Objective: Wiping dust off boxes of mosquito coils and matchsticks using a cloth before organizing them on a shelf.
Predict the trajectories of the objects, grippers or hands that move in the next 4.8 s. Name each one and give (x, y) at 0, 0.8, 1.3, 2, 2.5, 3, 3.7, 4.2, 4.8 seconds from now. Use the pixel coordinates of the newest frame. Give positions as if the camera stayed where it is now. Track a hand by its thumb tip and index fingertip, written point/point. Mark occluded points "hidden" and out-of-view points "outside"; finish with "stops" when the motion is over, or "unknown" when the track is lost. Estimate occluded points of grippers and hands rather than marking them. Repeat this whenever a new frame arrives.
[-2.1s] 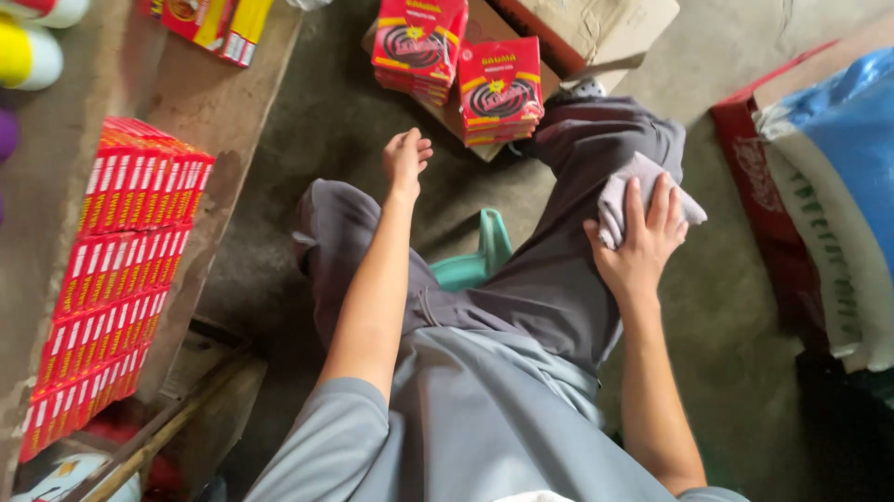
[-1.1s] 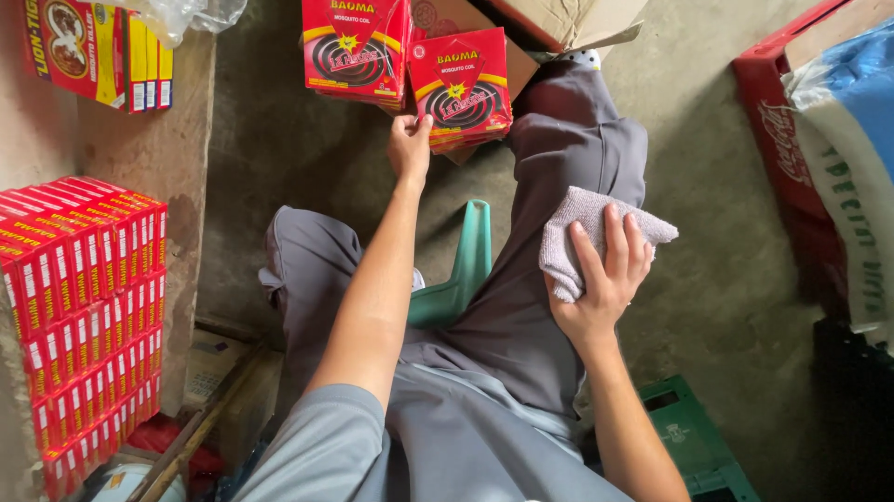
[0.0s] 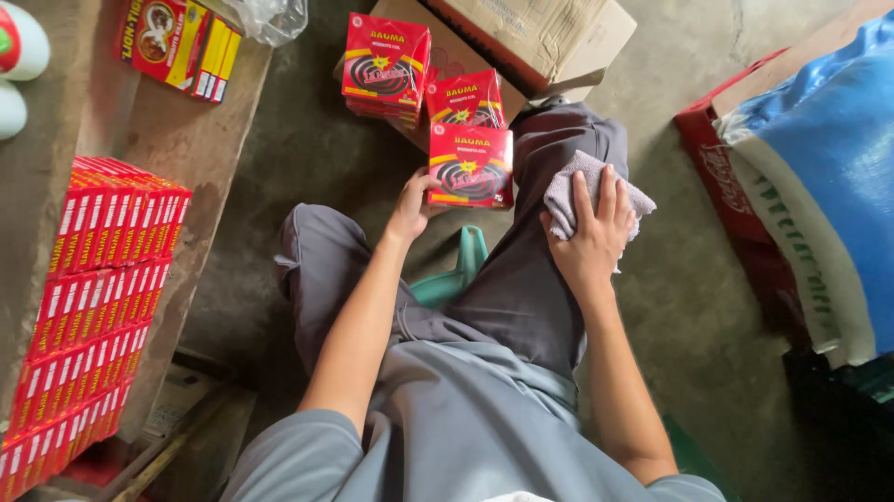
pale lilac cloth: (592, 195) (438, 252) (474, 172) (459, 165) (413, 178) (401, 250) (461, 133) (500, 222) (389, 212)
red Baoma mosquito coil box: (469, 166) (430, 266) (396, 243) (352, 262) (443, 251) (395, 244) (394, 241) (411, 231) (371, 314)
left hand: (440, 180)/(439, 166) (365, 212)/(421, 230) (341, 208)/(409, 188) (324, 219)/(383, 198) (384, 210)/(429, 189) (306, 214)/(372, 190) (379, 237)/(370, 183) (389, 203)/(355, 177) (356, 242)/(348, 199)
right hand: (539, 219)/(574, 173) (402, 287)/(392, 244) (456, 207)/(448, 149) (445, 194)/(436, 145) (368, 202)/(359, 155) (372, 291)/(350, 247) (430, 151)/(453, 133) (453, 235)/(477, 230) (346, 247)/(337, 193)

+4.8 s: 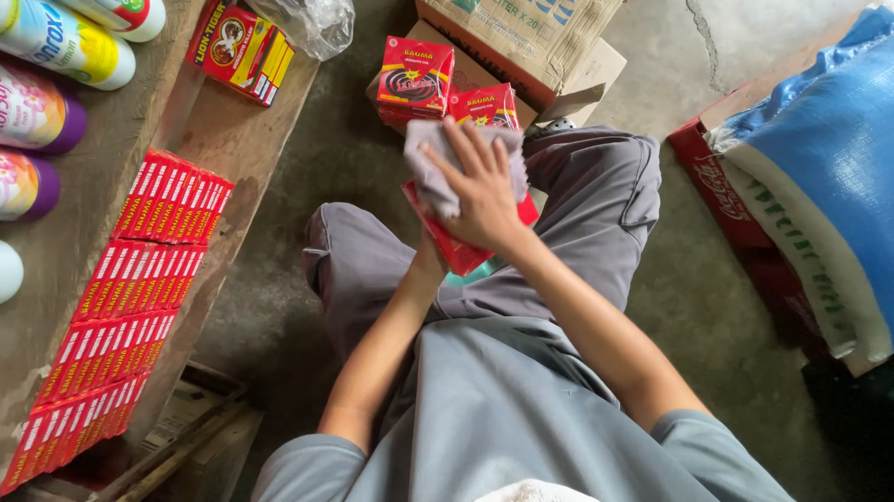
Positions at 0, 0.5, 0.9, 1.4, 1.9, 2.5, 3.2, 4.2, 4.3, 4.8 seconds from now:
pale lilac cloth: (461, 165) (493, 200) (453, 206) (483, 215) (472, 148) (451, 192) (471, 226) (545, 203) (542, 205) (525, 217)
red Baoma mosquito coil box: (469, 213) (432, 189) (473, 191) (424, 198) (466, 227) (479, 227) (447, 202) (490, 207) (483, 203) (281, 164)
left hand: (437, 183)/(426, 155) (340, 236)/(336, 195) (307, 294)/(306, 241) (397, 262)/(391, 209) (431, 202)/(448, 163) (418, 201)/(444, 173) (433, 198)/(462, 184) (480, 228)/(470, 228) (472, 225)/(462, 228) (297, 194)/(299, 188)
right hand: (419, 200)/(420, 145) (472, 235)/(471, 185) (420, 249)/(414, 196) (457, 252)/(455, 207) (436, 186)/(438, 138) (424, 244)/(413, 189) (442, 266)/(463, 201) (551, 186)/(526, 189) (562, 181)/(534, 179) (548, 190)/(536, 184)

